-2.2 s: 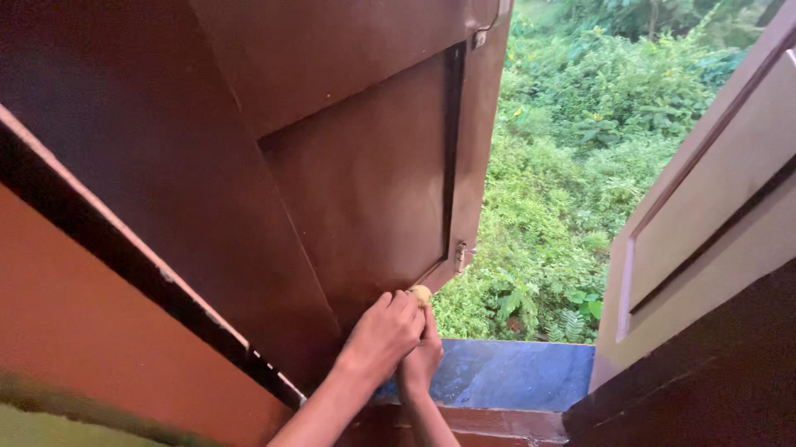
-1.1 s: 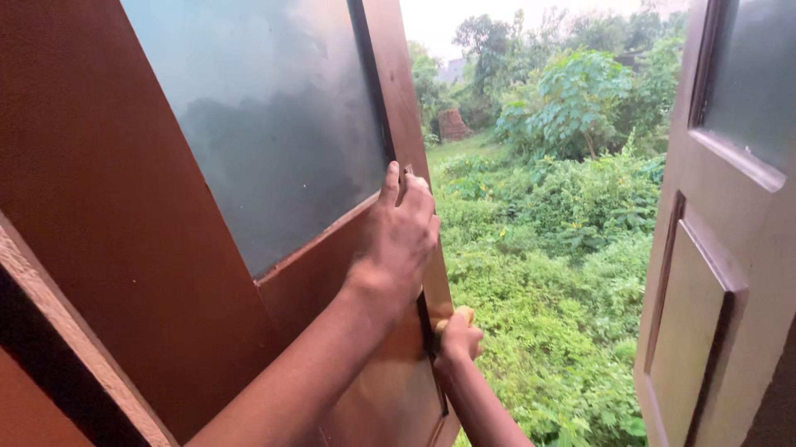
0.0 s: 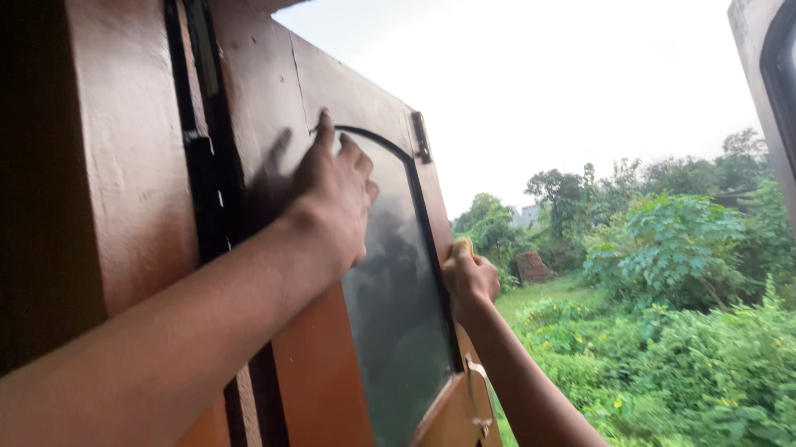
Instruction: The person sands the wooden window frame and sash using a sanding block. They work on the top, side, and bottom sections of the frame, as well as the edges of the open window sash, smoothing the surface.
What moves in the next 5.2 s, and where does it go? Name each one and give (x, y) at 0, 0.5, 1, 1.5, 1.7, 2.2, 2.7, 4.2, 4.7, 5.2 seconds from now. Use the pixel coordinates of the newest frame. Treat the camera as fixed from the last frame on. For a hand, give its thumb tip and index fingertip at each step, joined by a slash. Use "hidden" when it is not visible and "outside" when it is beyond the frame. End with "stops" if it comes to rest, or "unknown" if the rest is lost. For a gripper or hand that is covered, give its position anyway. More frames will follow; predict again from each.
yellow sanding sponge: (461, 253) (385, 141) (304, 67) (388, 150) (331, 113) (221, 24) outside hidden hidden outside
left hand: (352, 245)/(363, 173) (311, 192)/(328, 79) (311, 175)/(297, 75) (304, 159)/(286, 68) (295, 166)/(282, 87) (203, 79)/outside outside outside outside outside
right hand: (460, 243)/(459, 258) (376, 158)/(388, 148) (292, 103)/(304, 84) (380, 162)/(391, 155) (327, 136)/(347, 114) (228, 74)/(236, 40) outside outside outside unknown

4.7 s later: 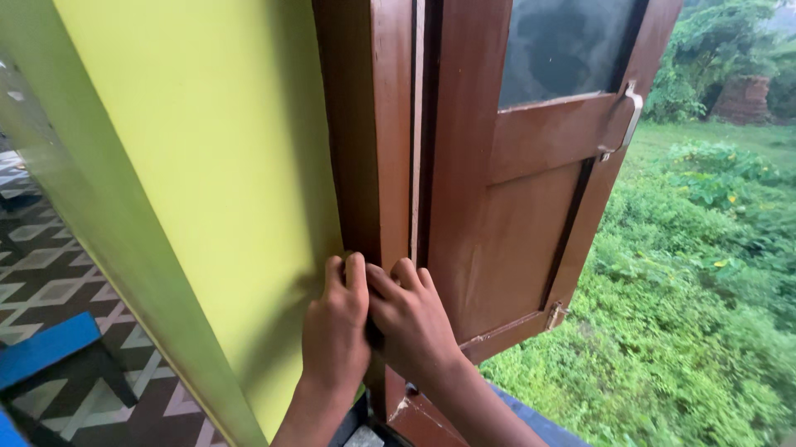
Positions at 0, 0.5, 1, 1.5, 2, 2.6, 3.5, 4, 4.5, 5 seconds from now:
yellow sanding sponge: hidden (378, 337) (432, 424) (487, 419) outside outside outside outside outside outside
left hand: (351, 308)/(354, 262) (381, 375)/(389, 343) outside/(435, 438) (454, 405)/(454, 381) (453, 398)/(450, 384) (448, 390)/(443, 384) (446, 388)/(441, 395) (452, 393)/(445, 397) (467, 400)/(459, 402) (463, 398)/(454, 396)
right hand: (377, 325)/(364, 296) (391, 391)/(385, 359) outside/(428, 434) (477, 439)/(492, 423) outside outside outside outside outside outside/(510, 438)

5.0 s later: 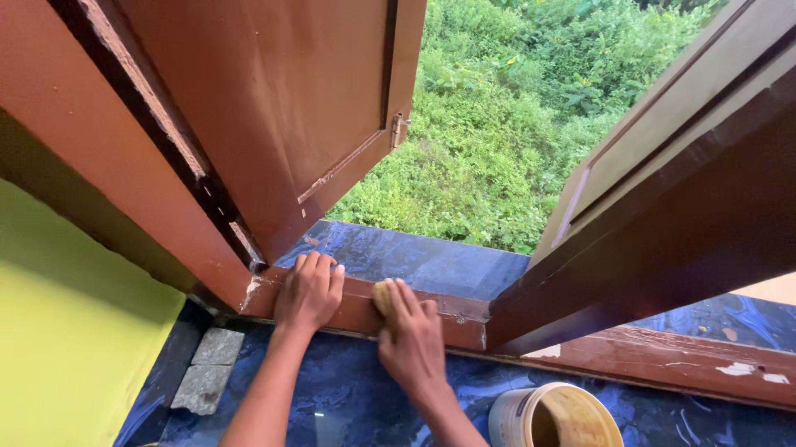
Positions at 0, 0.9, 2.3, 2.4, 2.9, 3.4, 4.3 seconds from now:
yellow sanding sponge: (386, 297) (396, 290) (428, 298) (411, 295) (435, 244) (485, 138) hidden
left hand: (341, 267)/(333, 268) (311, 265)/(293, 253) (330, 270)/(311, 268) (331, 272)/(313, 268) (422, 255)/(431, 254) (470, 124)/(492, 118) unknown
right hand: (392, 331)/(393, 282) (394, 315)/(408, 280) (422, 325)/(440, 290) (413, 325)/(418, 289) (413, 286)/(429, 263) (463, 192)/(485, 142) unknown

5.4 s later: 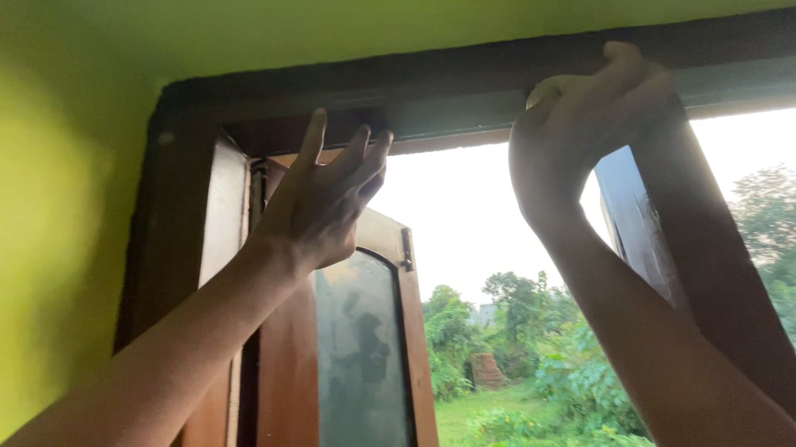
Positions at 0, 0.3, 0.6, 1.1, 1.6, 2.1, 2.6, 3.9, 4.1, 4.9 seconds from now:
yellow sanding sponge: (553, 94) (478, 124) (387, 122) (241, 141) (135, 123) (100, 203) (99, 291) outside outside hidden
left hand: (346, 198)/(372, 155) (259, 196)/(314, 159) (210, 206)/(261, 159) (135, 191)/(161, 143) (126, 179)/(137, 104) (76, 289)/(81, 210) (67, 392)/(87, 293) outside outside unknown
right hand: (565, 109)/(611, 59) (460, 120)/(510, 111) (352, 136)/(389, 124) (189, 155)/(247, 138) (107, 169)/(152, 122) (51, 276)/(98, 212) (36, 379)/(83, 300) outside outside unknown

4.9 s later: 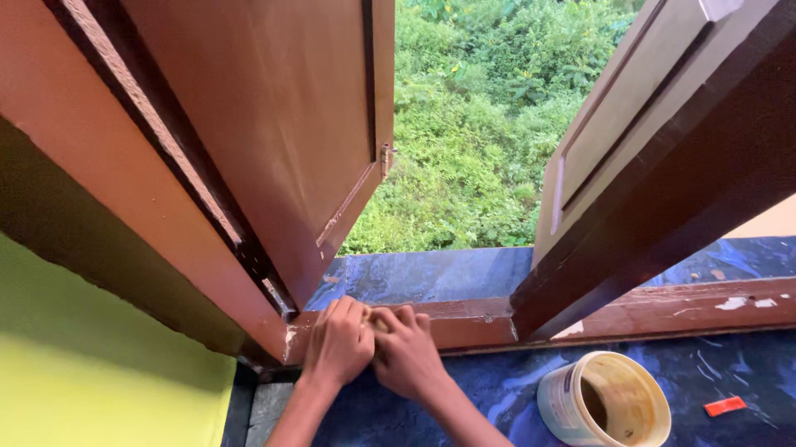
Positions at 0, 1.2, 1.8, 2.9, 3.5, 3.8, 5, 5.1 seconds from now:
yellow sanding sponge: (372, 323) (413, 305) (456, 305) (440, 302) (373, 301) (369, 308) (347, 307) (305, 312)
left hand: (359, 328)/(359, 315) (356, 304)/(348, 304) (359, 299)/(352, 306) (338, 295)/(332, 305) (326, 294)/(320, 302) (307, 293)/(306, 302) (302, 298)/(303, 294) (293, 300)/(295, 292)
right hand: (379, 357)/(366, 331) (409, 325)/(414, 308) (445, 328)/(452, 306) (433, 312)/(441, 312) (366, 318)/(376, 311) (374, 317)/(375, 309) (346, 321)/(346, 315) (301, 316)/(312, 321)

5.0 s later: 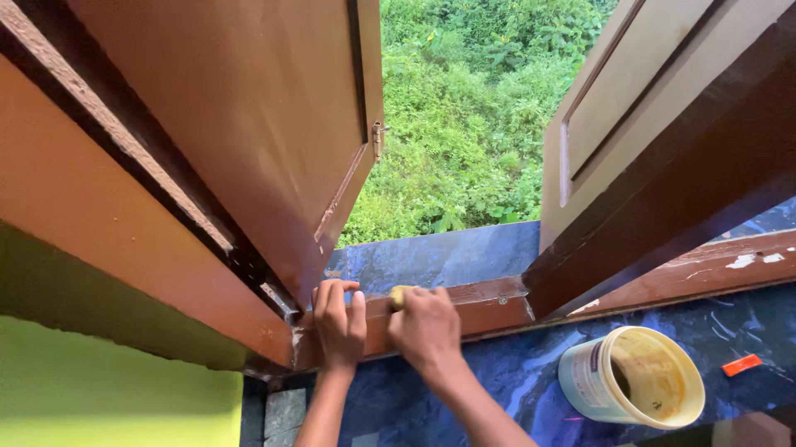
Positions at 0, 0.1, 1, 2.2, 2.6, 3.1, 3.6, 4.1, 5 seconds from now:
yellow sanding sponge: (400, 297) (358, 307) hidden (476, 272) (414, 292) (479, 291) (512, 297) (470, 341) (417, 313)
left hand: (356, 293)/(354, 289) (348, 297)/(346, 288) (338, 301)/(344, 289) (386, 269)/(386, 272) (380, 273)/(375, 275) (376, 279)/(374, 282) (390, 269)/(391, 261) (517, 297)/(481, 277) (405, 288)/(394, 285)
right hand: (402, 311)/(400, 305) (356, 311)/(366, 315) (322, 322)/(330, 320) (487, 287)/(487, 267) (420, 306)/(420, 270) (481, 312)/(483, 278) (530, 333)/(520, 281) (595, 263)/(607, 232) (401, 337)/(406, 283)

